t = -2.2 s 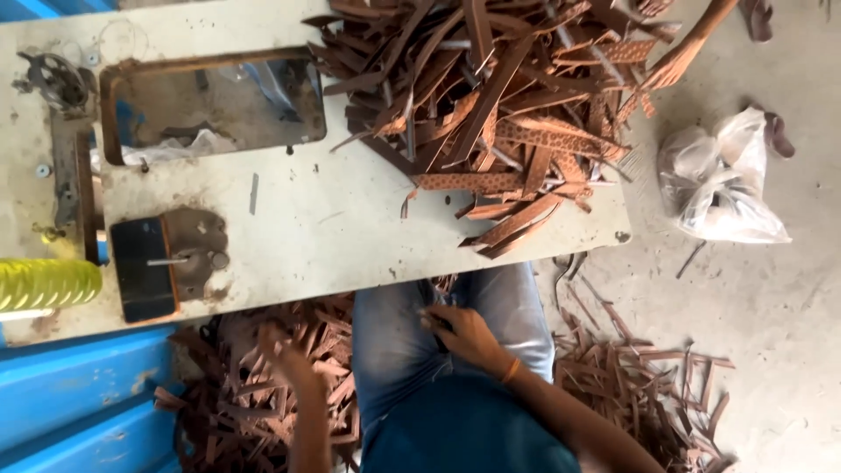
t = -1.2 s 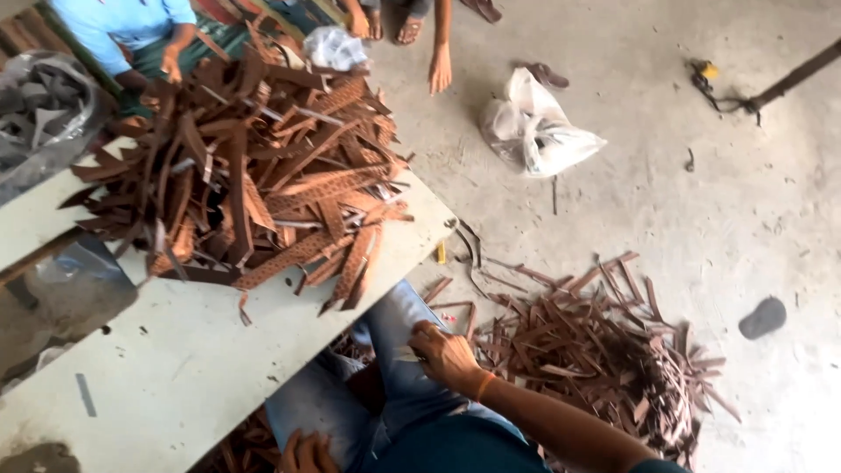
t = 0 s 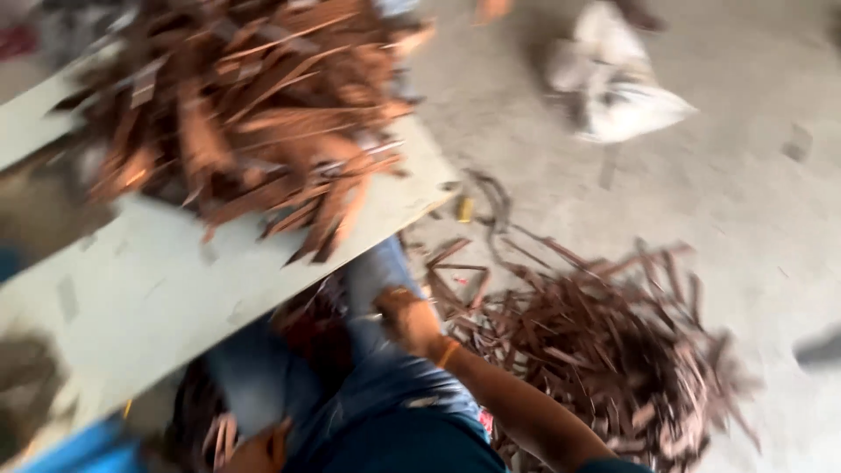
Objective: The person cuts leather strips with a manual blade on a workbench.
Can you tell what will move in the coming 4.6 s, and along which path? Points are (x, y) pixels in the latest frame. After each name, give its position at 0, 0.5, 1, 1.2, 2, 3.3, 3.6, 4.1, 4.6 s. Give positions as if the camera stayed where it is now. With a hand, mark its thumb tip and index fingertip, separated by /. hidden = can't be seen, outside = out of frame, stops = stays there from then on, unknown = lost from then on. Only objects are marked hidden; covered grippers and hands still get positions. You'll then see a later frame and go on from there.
small metal thread snips: (381, 315) (385, 336) (373, 337) (371, 330) (382, 350) (316, 344) (278, 347) (330, 350) (299, 357)
brown V-shaped leather sandal strap: (132, 210) (132, 210) (132, 210) (132, 210) (132, 210) (132, 210) (132, 210) (78, 320) (141, 324)
right hand: (384, 326)/(374, 311) (381, 340)/(379, 321) (372, 338)/(367, 325) (364, 333)/(362, 326) (375, 353)/(382, 346) (298, 341)/(297, 337) (271, 348)/(266, 342) (313, 351)/(312, 346) (289, 360)/(287, 357)

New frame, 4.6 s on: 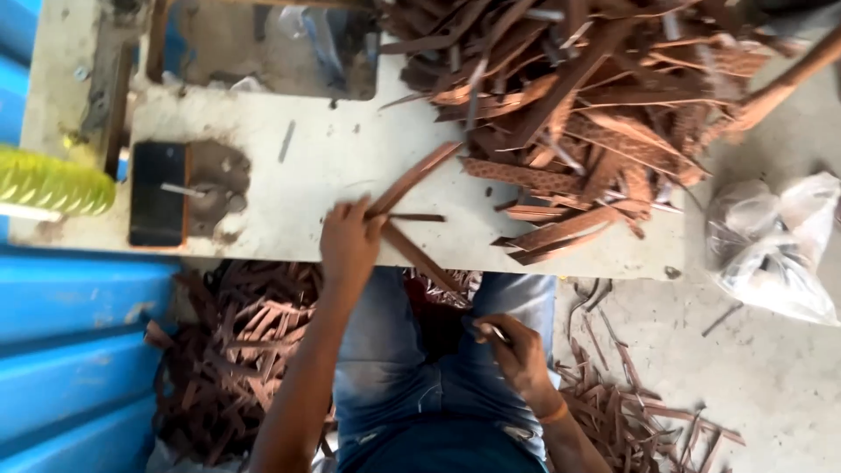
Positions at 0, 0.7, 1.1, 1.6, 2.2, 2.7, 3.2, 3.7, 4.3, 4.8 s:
small metal thread snips: (491, 330) (479, 234) (436, 236) (447, 253) (441, 244) (442, 244) (438, 243) (448, 245) (440, 242) (437, 237)
brown V-shaped leather sandal strap: (392, 218) (414, 219) (416, 214) (426, 229) stops
left hand: (384, 218)/(372, 202) (418, 232)/(402, 218) (412, 240)/(411, 224) (421, 235)/(419, 234) stops
right hand: (484, 327)/(478, 322) (459, 232)/(474, 216) (410, 235)/(417, 217) (439, 258)/(449, 238) (445, 252)/(445, 238) (447, 253)/(446, 239) (434, 251)/(439, 240) (448, 251)/(451, 238) (440, 247)/(442, 232) (437, 243)/(439, 232)

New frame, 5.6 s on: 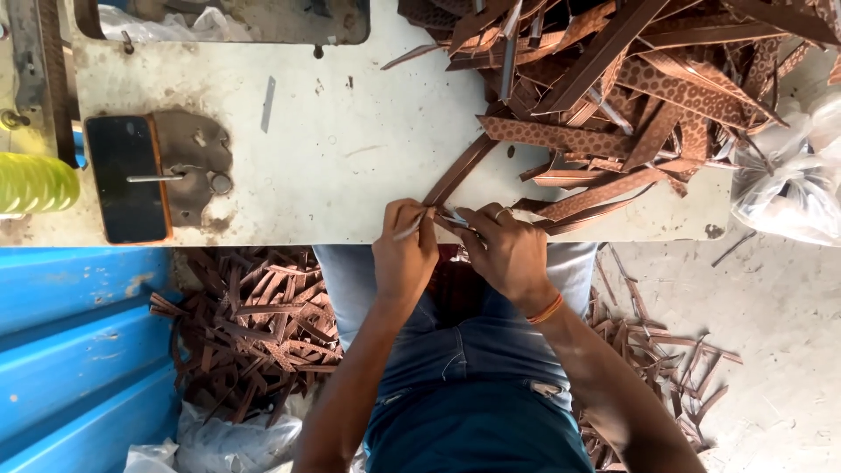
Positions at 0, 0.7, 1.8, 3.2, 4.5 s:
small metal thread snips: (456, 221) (451, 214) (449, 210) (445, 215) (439, 213)
brown V-shaped leather sandal strap: (438, 200) (436, 201) (427, 201) (428, 203) (418, 206)
left hand: (431, 209)/(426, 211) (433, 209)/(427, 212) (414, 200)/(420, 208) (406, 201)/(407, 204) (400, 202)/(403, 203)
right hand: (464, 229)/(462, 210) (462, 220)/(454, 207) (456, 218)/(452, 200) (446, 224)/(450, 207) (439, 219)/(445, 204)

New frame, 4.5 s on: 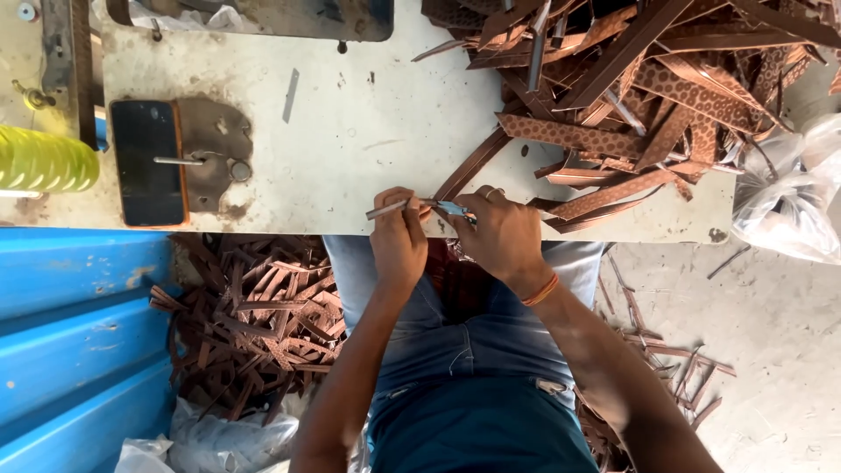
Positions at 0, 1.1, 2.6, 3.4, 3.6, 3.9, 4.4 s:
small metal thread snips: (453, 210) (448, 213) (457, 278) (773, 301) (808, 337) (656, 328) (535, 255)
brown V-shaped leather sandal strap: (442, 198) (438, 205) (275, 334) hidden hidden hidden hidden
brown V-shaped leather sandal strap: hidden hidden hidden (777, 248) (774, 254) (572, 286) (434, 196)
left hand: (416, 198)/(417, 199) (414, 196)/(415, 197) (456, 269)/(457, 251) (483, 278)/(482, 273) (494, 285)/(497, 279) (515, 319)/(499, 256) (433, 212)/(418, 206)
right hand: (454, 216)/(460, 202) (456, 218)/(452, 205) (453, 287)/(435, 253) (738, 275)/(739, 278) (761, 303)/(767, 296) (623, 330)/(614, 315) (513, 243)/(517, 221)

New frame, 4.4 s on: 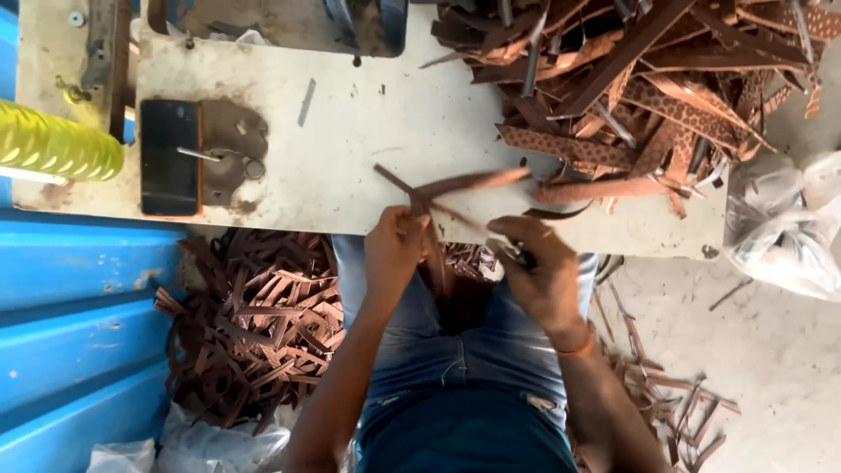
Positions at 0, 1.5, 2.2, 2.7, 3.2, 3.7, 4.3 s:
small metal thread snips: (515, 252) hidden (462, 205) (483, 210) (468, 218) (458, 211) (449, 208)
brown V-shaped leather sandal strap: (427, 201) (264, 274) (419, 198) (438, 192) stops
left hand: (425, 216)/(412, 210) (248, 265)/(252, 256) (414, 209)/(404, 200) (437, 206)/(433, 201) stops
right hand: (495, 241)/(498, 220) (804, 277)/(782, 270) (457, 212)/(464, 194) (456, 218)/(468, 200) (464, 222)/(469, 203) (461, 217)/(464, 204) (453, 215)/(455, 205)

